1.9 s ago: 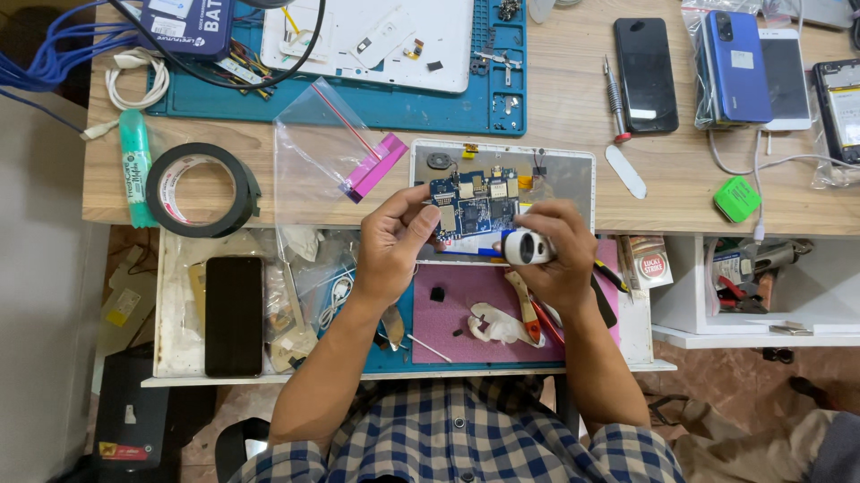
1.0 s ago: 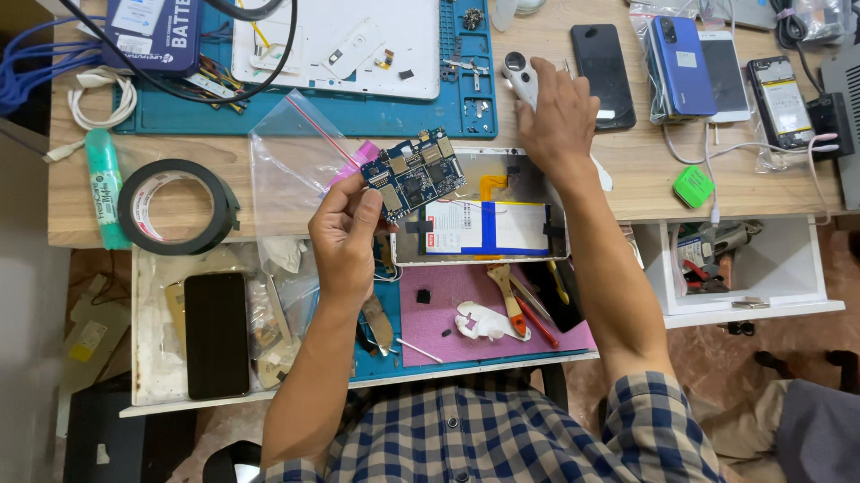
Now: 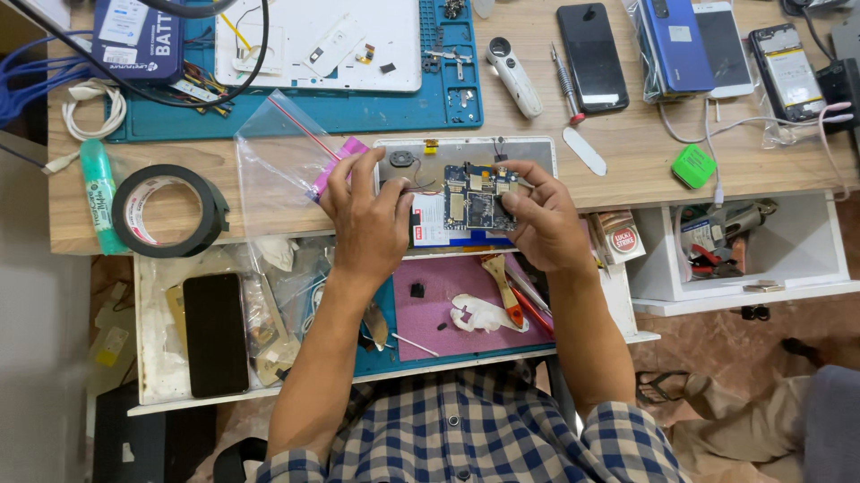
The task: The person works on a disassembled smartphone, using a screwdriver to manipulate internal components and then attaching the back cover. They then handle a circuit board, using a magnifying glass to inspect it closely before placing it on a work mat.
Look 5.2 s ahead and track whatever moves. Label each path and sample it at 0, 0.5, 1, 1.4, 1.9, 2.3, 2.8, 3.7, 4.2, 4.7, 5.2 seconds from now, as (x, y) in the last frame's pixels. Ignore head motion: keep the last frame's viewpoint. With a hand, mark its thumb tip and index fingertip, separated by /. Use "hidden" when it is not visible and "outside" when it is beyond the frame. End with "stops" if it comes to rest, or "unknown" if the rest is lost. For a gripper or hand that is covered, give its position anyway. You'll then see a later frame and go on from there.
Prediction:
blue circuit board: (480, 197) (486, 155) (475, 171) (478, 177) (478, 176) (479, 170) (476, 175) (466, 186) stops
left hand: (406, 193)/(404, 186) (409, 191)/(407, 193) (417, 200)/(416, 198) (419, 200)/(417, 200) (419, 197)/(417, 197) (420, 194)/(418, 195) (420, 193)/(422, 187) (419, 193)/(424, 192) (423, 199)/(423, 195) stops
right hand: (508, 196)/(501, 167) (510, 160)/(507, 134) (495, 173)/(502, 137) (494, 183)/(503, 142) (496, 180)/(507, 143) (489, 179)/(504, 137) (489, 181)/(500, 141) (482, 195)/(495, 170) (489, 204)/(501, 183) (473, 212)/(472, 196) (457, 223)/(453, 213)

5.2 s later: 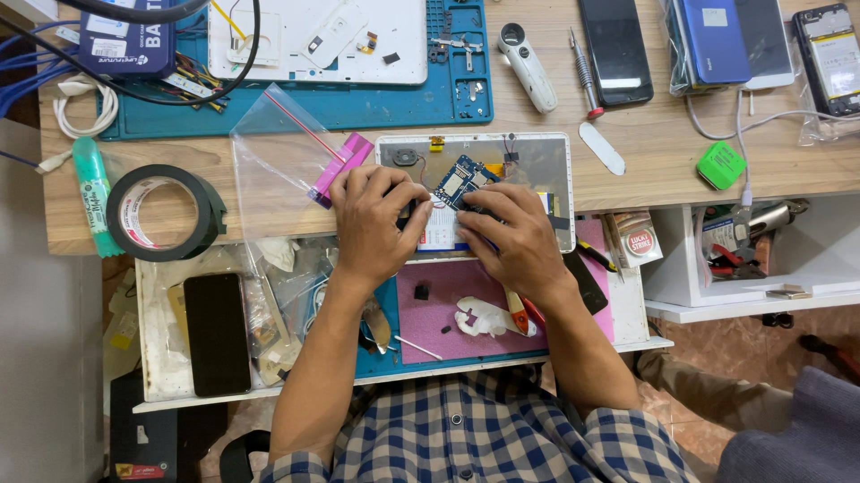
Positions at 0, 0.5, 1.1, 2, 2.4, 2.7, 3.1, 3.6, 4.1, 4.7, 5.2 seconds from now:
right hand: (461, 228)/(456, 217) (460, 227)/(454, 215) (468, 224)/(460, 215) (473, 221)/(476, 189) stops

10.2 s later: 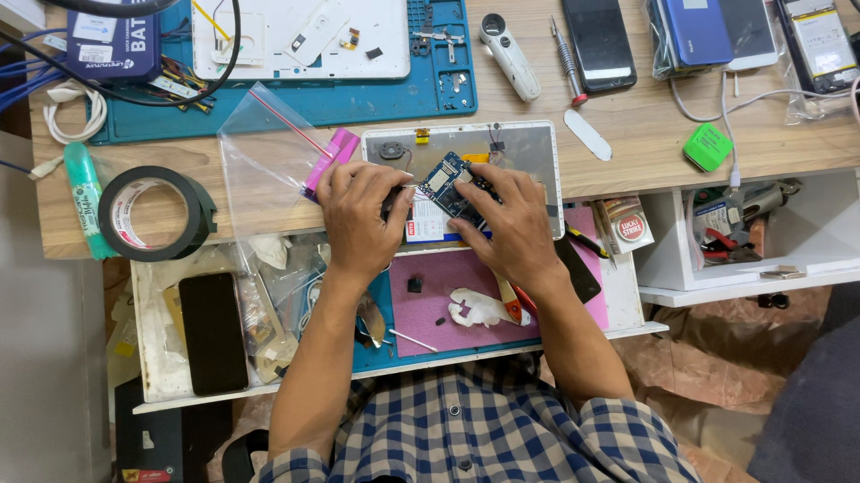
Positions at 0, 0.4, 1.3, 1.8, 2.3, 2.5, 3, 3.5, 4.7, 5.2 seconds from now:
right hand: (454, 217)/(456, 183) (453, 218)/(457, 183) (453, 218)/(455, 183) (451, 219)/(456, 184) (452, 221)/(457, 184) (452, 223)/(457, 185) (422, 251)/(436, 197) (421, 248)/(431, 200) (430, 234)/(441, 194) (426, 231)/(440, 176)

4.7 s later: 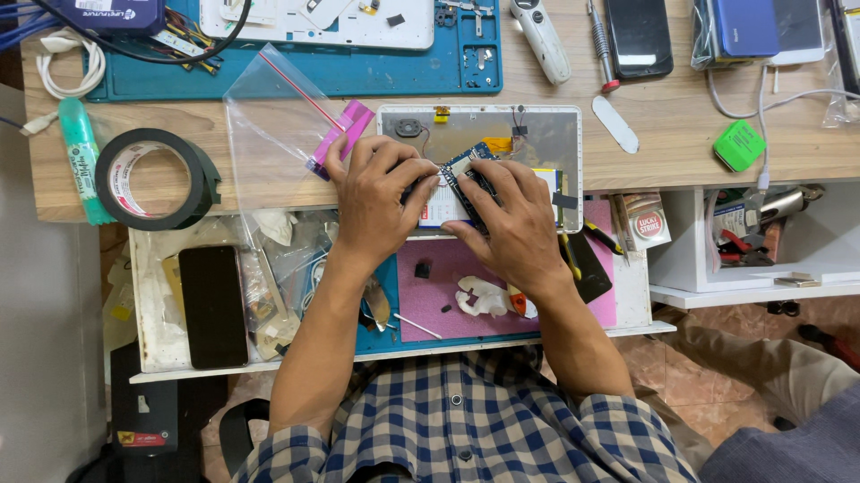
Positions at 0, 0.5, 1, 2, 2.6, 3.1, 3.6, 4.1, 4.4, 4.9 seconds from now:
blue circuit board: (484, 182) (478, 166) (483, 163) (482, 159) (479, 161) stops
left hand: (433, 173)/(433, 172) (432, 159)/(435, 156) (434, 157)/(435, 153) (430, 152)/(438, 153) (420, 153)/(428, 156) (419, 157)/(426, 158) (430, 161)/(428, 164) stops
right hand: (445, 219)/(459, 178) (441, 216)/(460, 158) (468, 189)/(488, 148) (461, 188)/(484, 155) (449, 165)/(446, 157) stops

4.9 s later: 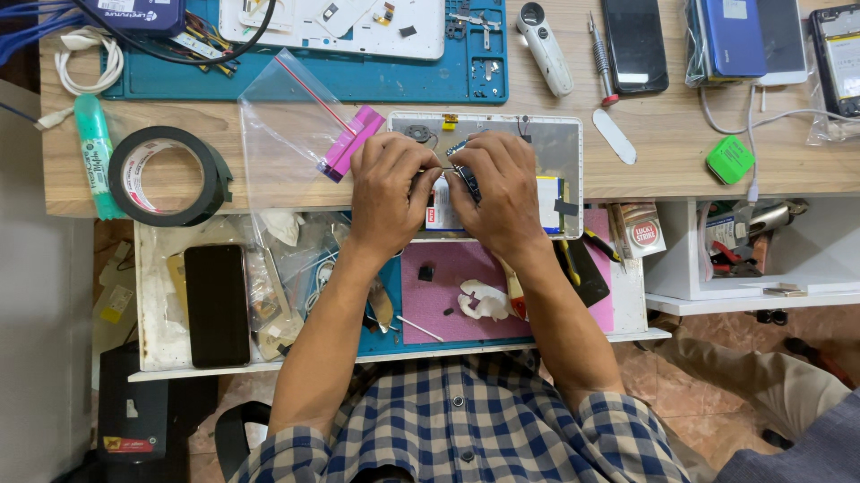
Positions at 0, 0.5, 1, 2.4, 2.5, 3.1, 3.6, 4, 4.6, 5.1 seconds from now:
right hand: (452, 169)/(453, 165) (455, 169)/(452, 167) (454, 170)/(452, 165) (479, 198)/(490, 169) stops

